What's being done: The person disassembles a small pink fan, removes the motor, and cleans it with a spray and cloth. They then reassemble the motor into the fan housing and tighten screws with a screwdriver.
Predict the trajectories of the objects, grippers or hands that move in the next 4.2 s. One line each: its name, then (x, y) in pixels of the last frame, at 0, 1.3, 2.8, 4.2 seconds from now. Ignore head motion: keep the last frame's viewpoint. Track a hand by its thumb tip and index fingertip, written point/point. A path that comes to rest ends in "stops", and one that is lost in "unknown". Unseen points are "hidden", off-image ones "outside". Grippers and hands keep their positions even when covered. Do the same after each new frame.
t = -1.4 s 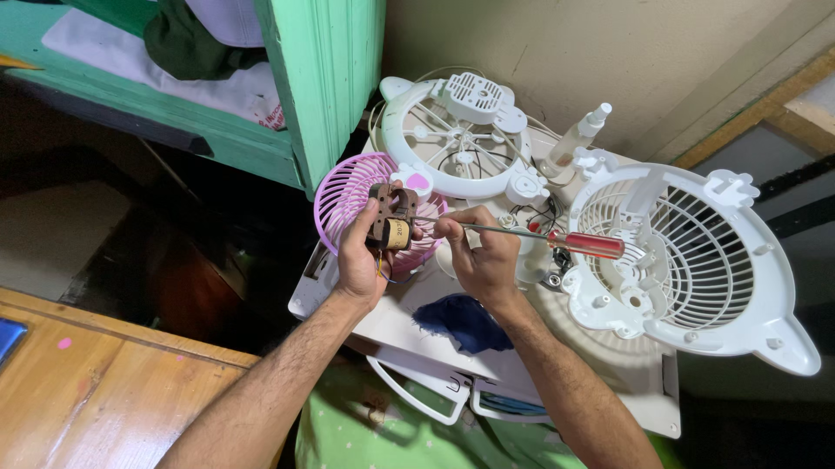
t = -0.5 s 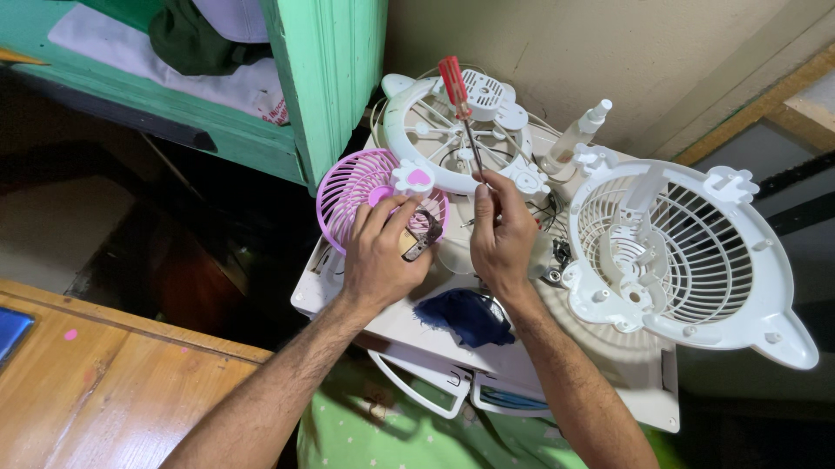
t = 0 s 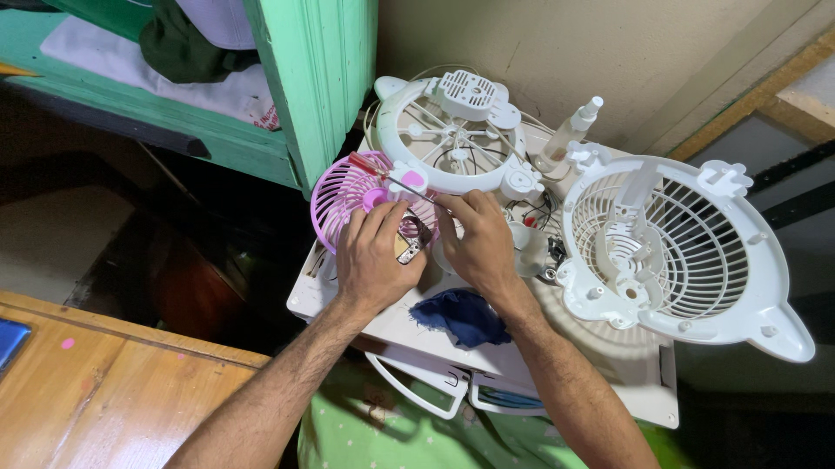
red-handled screwdriver: (407, 188) (408, 206) (429, 217) (429, 217)
motor stator with yellow coil: (410, 238) (413, 240) (398, 246) (395, 256)
metal rotor with shaft and black bracket: (549, 272) (549, 272) hidden (487, 275)
left hand: (417, 249)/(403, 203) (423, 250)/(405, 206) (433, 259)/(424, 224) (465, 343)/(441, 319)
right hand: (439, 213)/(438, 198) (441, 225)/(439, 211) (479, 265)/(473, 247) (488, 291)/(493, 256)

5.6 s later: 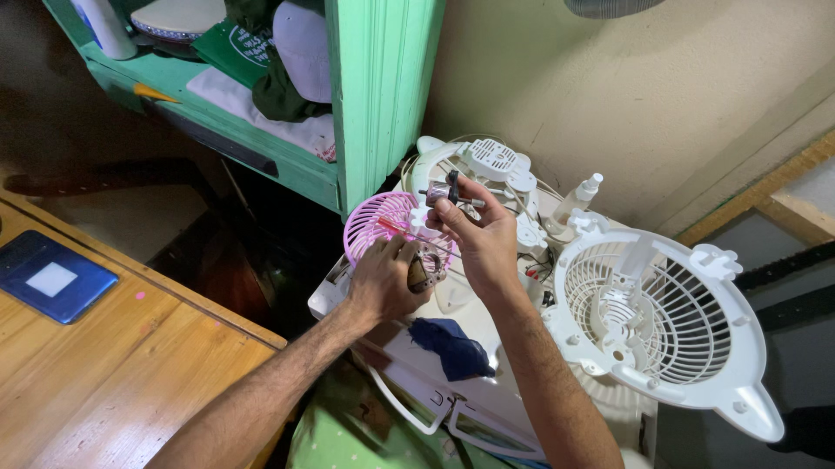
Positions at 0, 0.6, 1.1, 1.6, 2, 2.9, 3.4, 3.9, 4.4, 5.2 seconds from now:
red-handled screwdriver: (424, 241) (424, 241) (424, 241) (424, 241) (424, 241) (424, 241) (424, 241) (424, 241) (436, 245) (444, 218)
motor stator with yellow coil: (421, 268) (436, 195) (448, 184) (445, 182) (443, 183) (445, 190) (431, 180) (413, 175) (403, 181) (376, 166)
metal rotor with shaft and black bracket: (447, 194) (488, 182) (476, 178) (471, 178) (470, 178) (465, 175) (454, 178) (436, 171) (426, 179) (400, 165)
left hand: (429, 283)/(415, 246) (443, 221)/(433, 162) (454, 210)/(449, 153) (453, 208)/(450, 152) (448, 210)/(448, 152) (455, 211)/(455, 152) (451, 210)/(437, 155) (441, 199)/(427, 156) (422, 184)/(416, 161) (394, 168)/(394, 146)
right hand: (443, 205)/(449, 177) (484, 197)/(496, 166) (467, 192)/(483, 162) (461, 192)/(480, 162) (462, 195)/(478, 160) (462, 192)/(474, 160) (473, 186)/(481, 158) (484, 194)/(481, 175) (446, 253)/(443, 237) (458, 233)/(458, 223)

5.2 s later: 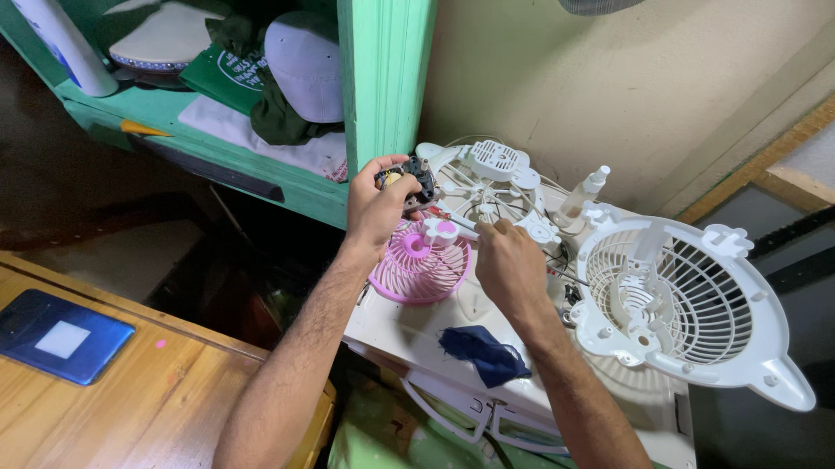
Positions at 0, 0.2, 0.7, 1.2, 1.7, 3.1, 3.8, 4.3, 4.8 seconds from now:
red-handled screwdriver: (467, 227) (489, 197) (482, 209) (486, 206) (484, 214) (443, 269) (460, 286) stops
motor stator with yellow coil: (401, 182) (394, 177) (399, 180) (402, 180) (402, 181) (427, 210) (448, 245) stops
metal rotor with shaft and black bracket: (420, 177) (414, 173) (418, 176) (422, 176) (421, 177) (443, 209) (464, 251) (466, 251) (478, 248)
left hand: (415, 181)/(410, 159) (410, 178)/(401, 156) (414, 179)/(404, 157) (418, 181)/(408, 158) (417, 179)/(408, 156) (440, 212)/(433, 192) (459, 247)/(459, 229) stops
right hand: (481, 240)/(479, 230) (512, 228)/(510, 207) (505, 244)/(502, 216) (510, 243)/(509, 214) (505, 245)/(504, 221) (450, 295)/(447, 280) (479, 248)/(484, 231) (482, 244)/(483, 237) (499, 239)/(498, 232)

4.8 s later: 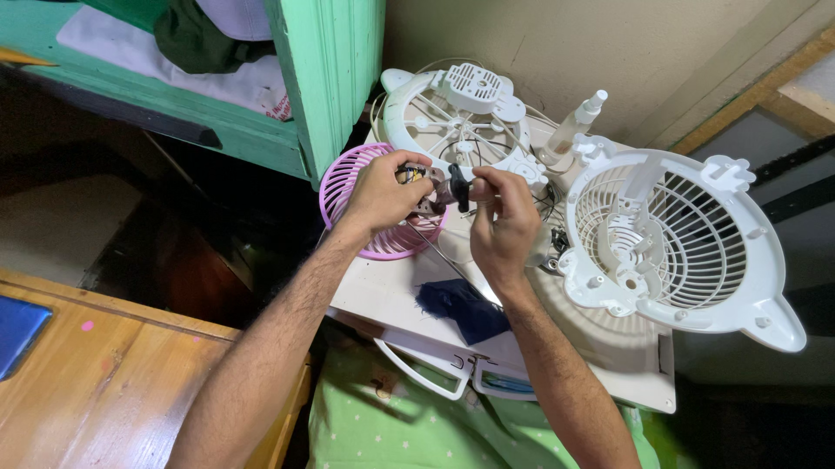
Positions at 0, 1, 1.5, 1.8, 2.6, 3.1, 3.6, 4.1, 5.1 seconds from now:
motor stator with yellow coil: (419, 186) (421, 198) (411, 218) (392, 239) (394, 244) (397, 244) (390, 241) (383, 238) (383, 238)
metal rotor with shaft and black bracket: (453, 189) (461, 197) (458, 204) (446, 222) (462, 223) (473, 223) stops
white cat-eared fan housing with grille: (675, 241) (675, 241) (675, 241) (675, 241) (675, 241) (675, 241) (698, 233) (711, 216) (716, 198)
left hand: (430, 185)/(428, 166) (428, 201)/(426, 179) (420, 221)/(426, 204) (396, 249)/(410, 232) (394, 247)/(418, 232) (397, 248)/(423, 236) (463, 253)/(480, 228) (554, 283)/(563, 266) (562, 277)/(563, 259)
right hand: (477, 180)/(476, 171) (471, 190)/(471, 178) (464, 196)/(472, 174) (463, 199)/(471, 175) (447, 215)/(449, 198) (532, 275)/(545, 245) (584, 286)/(610, 258) (612, 282)/(631, 266) (637, 275)/(656, 257)

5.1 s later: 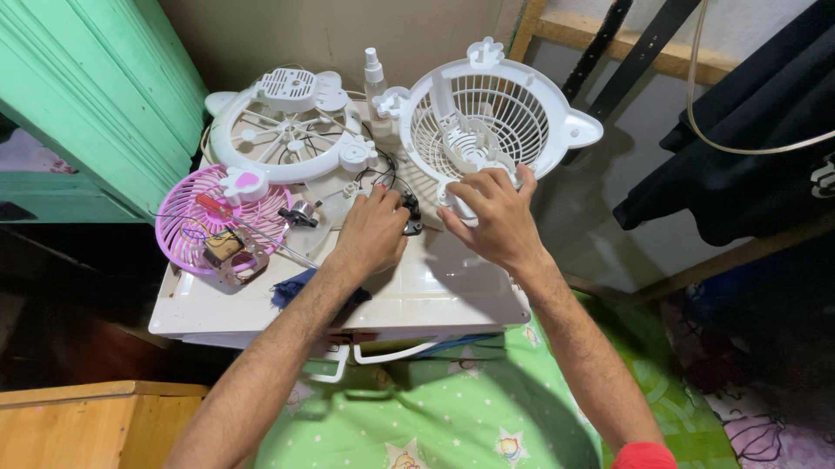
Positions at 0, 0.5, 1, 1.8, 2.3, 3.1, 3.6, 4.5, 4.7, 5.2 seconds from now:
small black bearing bracket: (408, 205) (410, 210) (379, 192) (335, 109) (333, 119) (360, 129) (357, 129) (331, 114) (331, 114) (325, 126)
clear spray bottle: (376, 89) (376, 89) (376, 89) (364, 94) (345, 62) (373, 167) (365, 166) (362, 167) (360, 168) (354, 161)
left hand: (401, 239)/(396, 222) (409, 248)/(405, 227) (379, 204)/(373, 184) (333, 111)/(333, 103) (315, 114)/(331, 107) (341, 135)/(350, 115) (341, 135)/(348, 116) (311, 116)/(319, 102) (312, 115)/(321, 101) (317, 133)/(303, 92)
right hand: (443, 213)/(451, 192) (440, 221)/(445, 193) (406, 190)/(406, 162) (355, 88)/(370, 58) (343, 50)/(350, 20) (392, 96)/(377, 155) (377, 109)/(366, 155) (376, 115)/(362, 158) (375, 115)/(362, 161) (349, 133)/(358, 160)

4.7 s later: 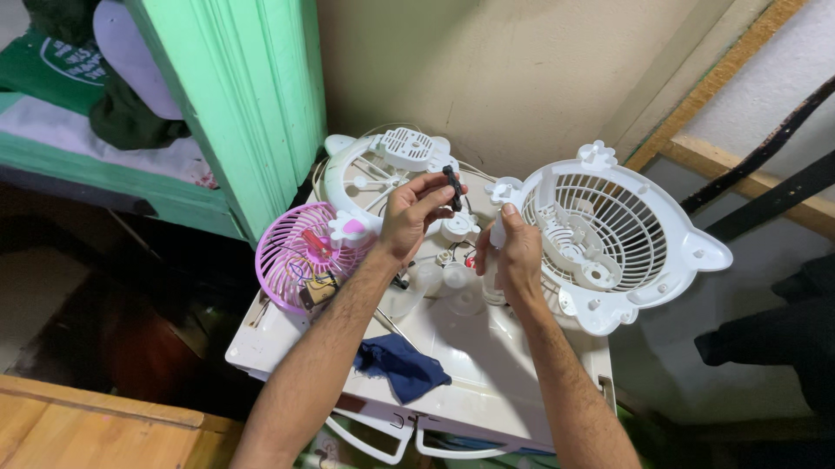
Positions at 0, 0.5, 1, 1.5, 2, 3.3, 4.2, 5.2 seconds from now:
small black bearing bracket: (453, 188) (449, 200) (457, 204) (447, 196) (453, 209) (441, 319) (518, 375) (534, 412)
clear spray bottle: (496, 259) (494, 252) (482, 243) (481, 251) (496, 280) (545, 372) stops
dark blue cloth: (402, 366) (402, 366) (402, 366) (402, 366) (402, 366) (407, 367) (536, 344) (544, 368)
left hand: (447, 191)/(456, 179) (450, 210)/(454, 174) (454, 215)/(462, 171) (446, 208)/(448, 163) (453, 219)/(460, 180) (451, 331)/(448, 305) (514, 393)/(530, 358) (543, 416)/(536, 397)
right hand: (513, 207)/(483, 244) (483, 218)/(476, 241) (471, 219)/(464, 241) (491, 217)/(474, 249) (483, 283)/(494, 255) (422, 390)/(423, 374) (531, 359)/(544, 339) (552, 377)/(529, 372)

